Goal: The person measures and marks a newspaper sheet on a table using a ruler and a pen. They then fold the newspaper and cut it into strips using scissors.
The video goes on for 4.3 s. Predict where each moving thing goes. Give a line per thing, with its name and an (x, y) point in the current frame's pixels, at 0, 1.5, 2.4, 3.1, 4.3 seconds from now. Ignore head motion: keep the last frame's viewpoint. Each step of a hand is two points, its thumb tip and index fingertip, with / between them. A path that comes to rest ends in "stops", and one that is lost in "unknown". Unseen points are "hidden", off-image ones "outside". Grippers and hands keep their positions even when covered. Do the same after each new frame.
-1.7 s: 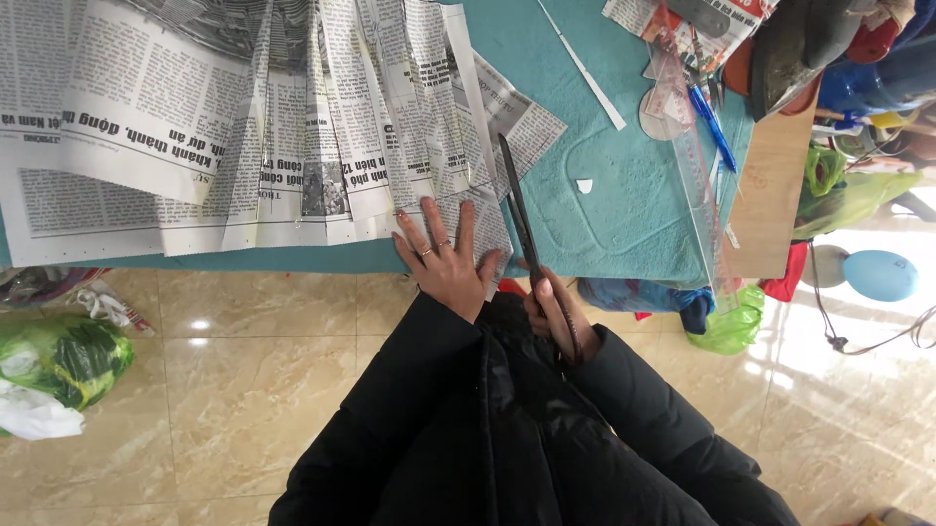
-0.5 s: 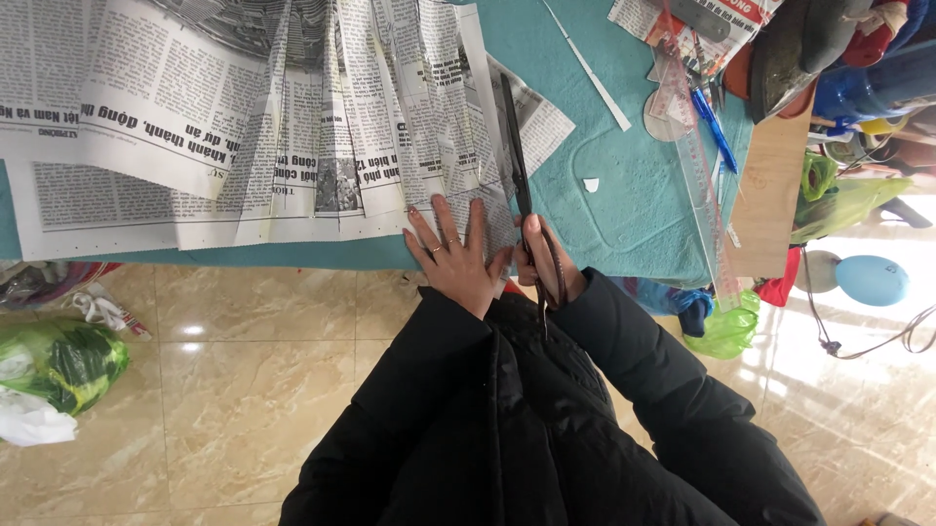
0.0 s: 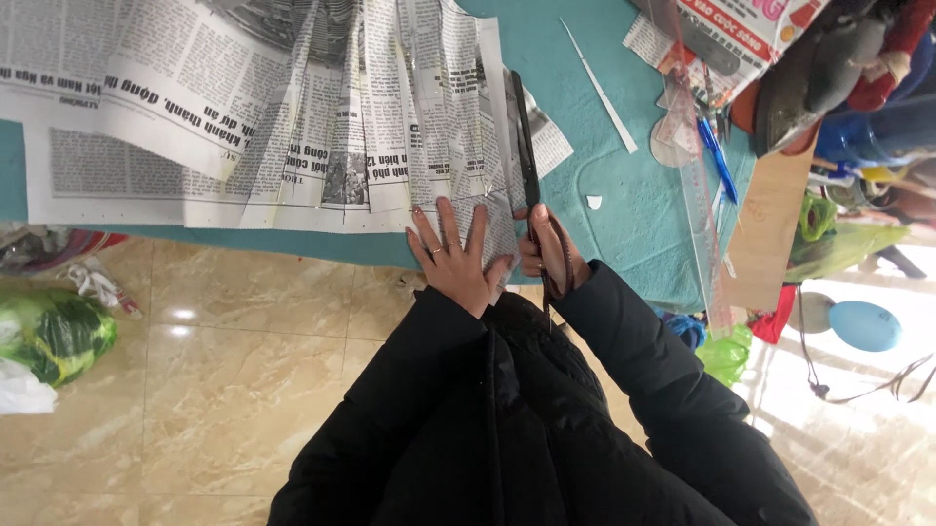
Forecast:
large dark metal scissors: (532, 197) (620, 161) (597, 160) (595, 160) (575, 171)
left hand: (516, 256)/(484, 206) (507, 241)/(484, 194) (510, 242)/(485, 195) (509, 241)/(480, 193) (519, 246)/(462, 207)
right hand: (543, 204)/(515, 218) (668, 152)/(618, 161) (639, 171)/(590, 164) (627, 169)/(590, 162) (602, 182)/(585, 183)

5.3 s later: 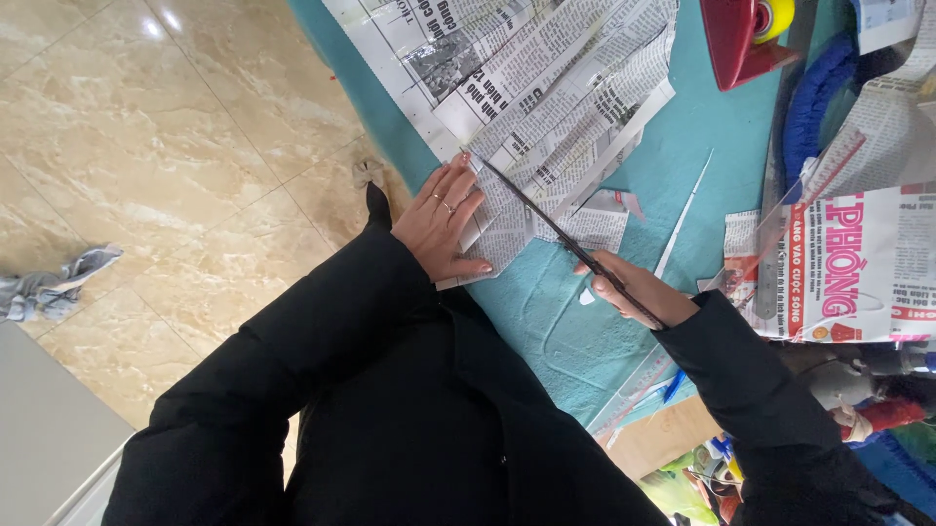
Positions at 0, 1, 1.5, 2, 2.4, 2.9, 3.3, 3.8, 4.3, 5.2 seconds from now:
large dark metal scissors: (573, 247) (564, 235) (560, 227) (559, 225) (557, 229) (570, 252) (604, 296) (585, 282) (579, 269) (578, 251)
pleated newspaper sheet: (497, 70) (497, 70) (497, 70) (497, 70) (497, 70) (497, 70) (514, 52) (520, 51) stops
left hand: (497, 271)/(484, 191) (491, 272)/(474, 184) (489, 273)/(473, 184) (489, 272)/(472, 184) (475, 251)/(469, 174) (459, 134)/(402, 47) (439, 92)/(428, 73) (445, 110)/(458, 105) (453, 132)/(465, 121) (454, 161)/(442, 140)
right hand: (591, 274)/(579, 273) (578, 261)/(567, 265) (571, 249)/(561, 256) (571, 250)/(564, 256) (567, 252)/(562, 259) (584, 281)/(564, 277) (612, 342)/(589, 320) (603, 325)/(569, 302) (602, 313)/(567, 289) (606, 277)/(568, 273)

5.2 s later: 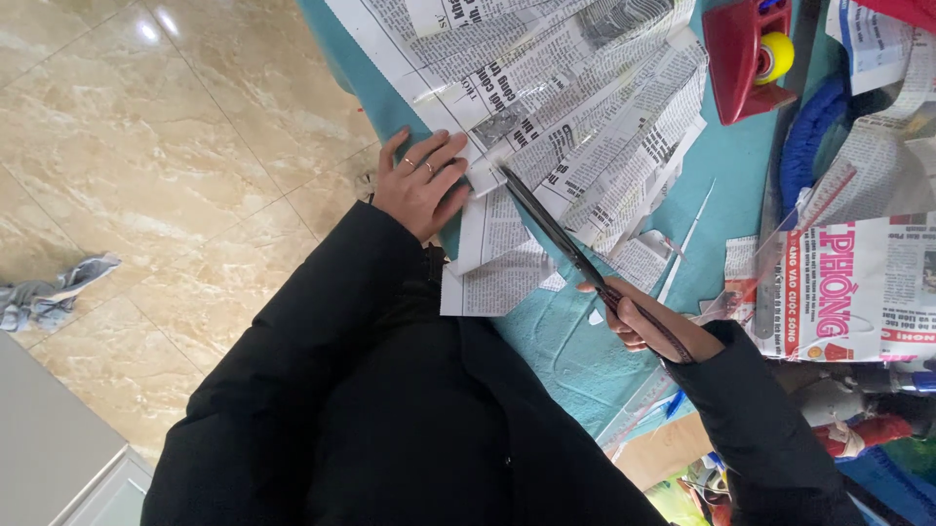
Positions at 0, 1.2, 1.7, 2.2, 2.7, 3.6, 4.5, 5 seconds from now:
large dark metal scissors: (591, 273) (567, 243) (561, 242) (557, 237) (551, 230) (545, 223) stops
pleated newspaper sheet: (541, 85) (541, 88) (538, 86) (536, 82) (527, 77) (523, 72) stops
left hand: (473, 187)/(463, 167) (468, 188)/(470, 157) (469, 190)/(470, 157) (468, 190)/(464, 156) (466, 188)/(462, 156) (434, 128)/(422, 106) stops
right hand: (619, 300)/(580, 293) (580, 272)/(555, 259) (572, 270)/(552, 261) (572, 266)/(551, 262) (563, 257)/(545, 253) (563, 253)/(536, 250) (558, 251)/(532, 246) (553, 252)/(534, 250)

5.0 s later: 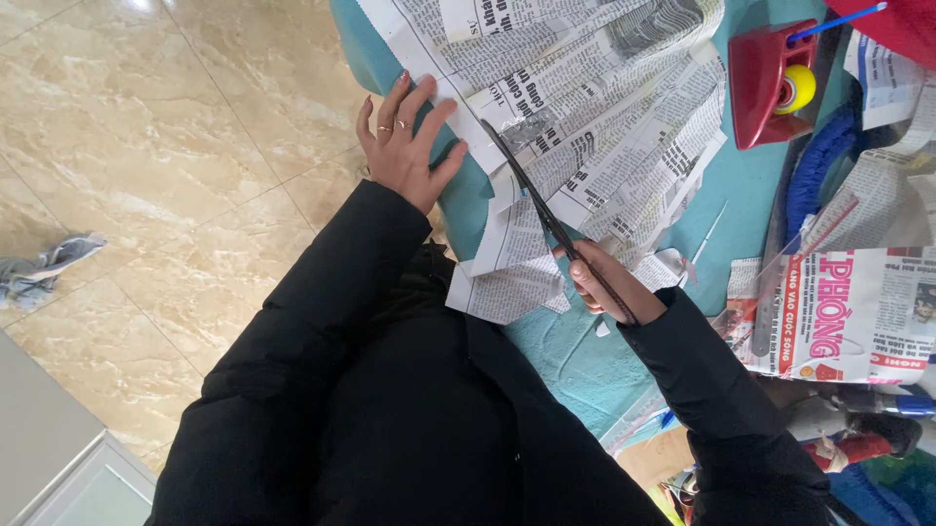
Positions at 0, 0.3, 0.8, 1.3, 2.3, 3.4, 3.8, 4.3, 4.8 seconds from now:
left hand: (464, 137)/(454, 114) (467, 112)/(439, 66) (461, 80)/(449, 51) (460, 62)/(456, 62) (458, 101)/(468, 95) (458, 78)/(459, 74) (453, 64)/(461, 82) (461, 66)/(455, 69) (456, 86)/(459, 83)

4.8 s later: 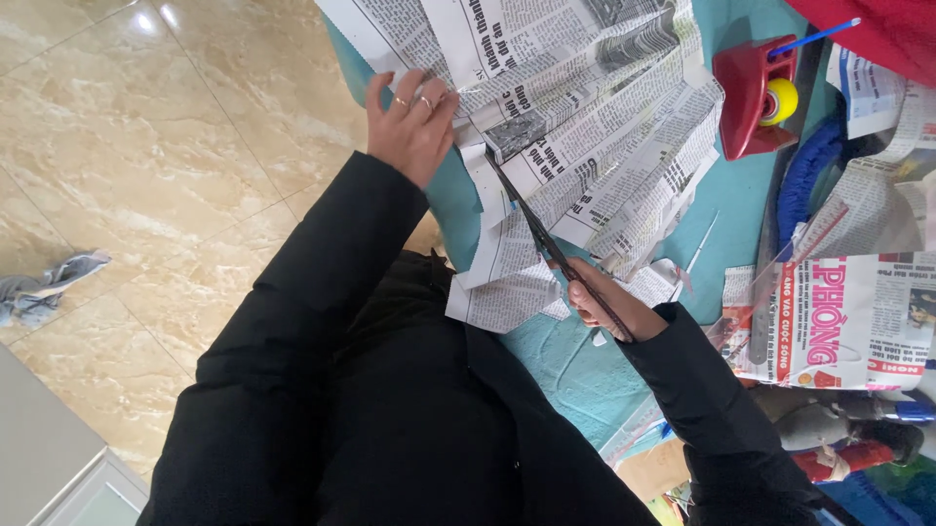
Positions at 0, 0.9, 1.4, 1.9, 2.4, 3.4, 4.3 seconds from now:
large dark metal scissors: (556, 253) (553, 249) (541, 239) (538, 232) (531, 227) (529, 217) (523, 204)
pleated newspaper sheet: (550, 91) (547, 91) (548, 85) (542, 82) (542, 82) (541, 81) (536, 73)
left hand: (446, 104)/(449, 101) (460, 136)/(455, 122) (488, 160)/(451, 125) (442, 123)/(457, 121) (443, 128)/(455, 113) (442, 130)/(454, 118) (434, 132)/(455, 116)
right hand: (570, 285)/(545, 270) (589, 284)/(537, 252) (570, 267)/(523, 237) (558, 256)/(530, 229) (546, 255)/(522, 223) (540, 249)/(517, 227) (535, 235)/(513, 229)

